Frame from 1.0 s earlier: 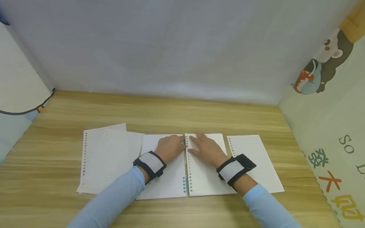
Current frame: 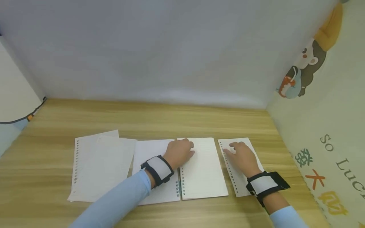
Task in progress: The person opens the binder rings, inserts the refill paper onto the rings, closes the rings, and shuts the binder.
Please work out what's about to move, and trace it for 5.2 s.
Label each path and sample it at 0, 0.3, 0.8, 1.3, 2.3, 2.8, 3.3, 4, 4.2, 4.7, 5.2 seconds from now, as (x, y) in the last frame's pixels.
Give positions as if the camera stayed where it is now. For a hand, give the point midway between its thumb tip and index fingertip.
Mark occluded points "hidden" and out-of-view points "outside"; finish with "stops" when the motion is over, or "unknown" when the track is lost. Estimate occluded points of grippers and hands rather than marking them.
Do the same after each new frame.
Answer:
lined refill sheet with punched holes: (241, 165) (241, 165) (241, 165) (241, 165) (253, 167) (243, 159) (232, 151) (210, 160) (205, 163) (201, 167) (200, 168)
left hand: (191, 148) (210, 154) (219, 156) (221, 158) (237, 153) (231, 145) (215, 140) (183, 140) (179, 145) (176, 148) (175, 145)
right hand: (223, 146) (246, 155) (252, 162) (253, 161) (253, 158) (246, 151) (239, 148) (224, 150) (218, 154) (210, 156) (210, 156)

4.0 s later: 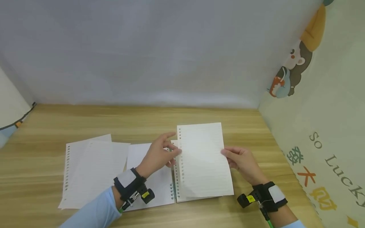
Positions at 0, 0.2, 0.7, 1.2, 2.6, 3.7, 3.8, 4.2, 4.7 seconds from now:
lined refill sheet with punched holes: (202, 160) (198, 163) (194, 168) stops
left hand: (176, 140) (172, 145) (169, 149) (169, 146) (174, 168) (176, 183) stops
right hand: (216, 149) (211, 153) (204, 156) (204, 156) (207, 159) (177, 184) (175, 186) (177, 186) (178, 186)

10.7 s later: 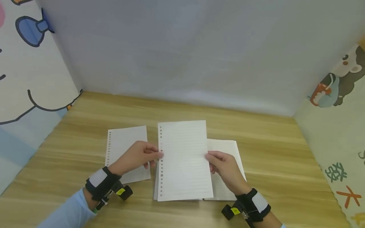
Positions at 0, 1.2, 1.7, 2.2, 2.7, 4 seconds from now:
lined refill sheet with punched holes: (184, 160) (223, 168) stops
left hand: (162, 154) (197, 150) (198, 151) (198, 144) stops
right hand: (202, 153) (236, 160) (235, 159) (234, 160) (233, 162) (199, 147)

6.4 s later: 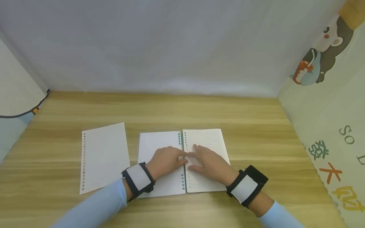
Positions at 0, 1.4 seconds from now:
left hand: (185, 155) (186, 175)
right hand: (186, 158) (190, 175)

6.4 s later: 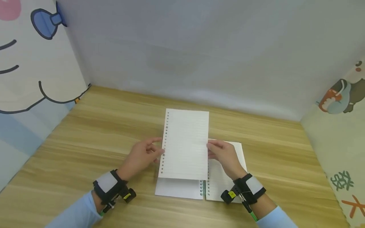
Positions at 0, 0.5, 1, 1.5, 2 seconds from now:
lined refill sheet with punched holes: (186, 144) (201, 151) (215, 158) (223, 167) (225, 168)
left hand: (162, 143) (178, 146) (191, 154) (201, 160) (202, 162)
right hand: (204, 142) (217, 149) (231, 155) (239, 162) (240, 164)

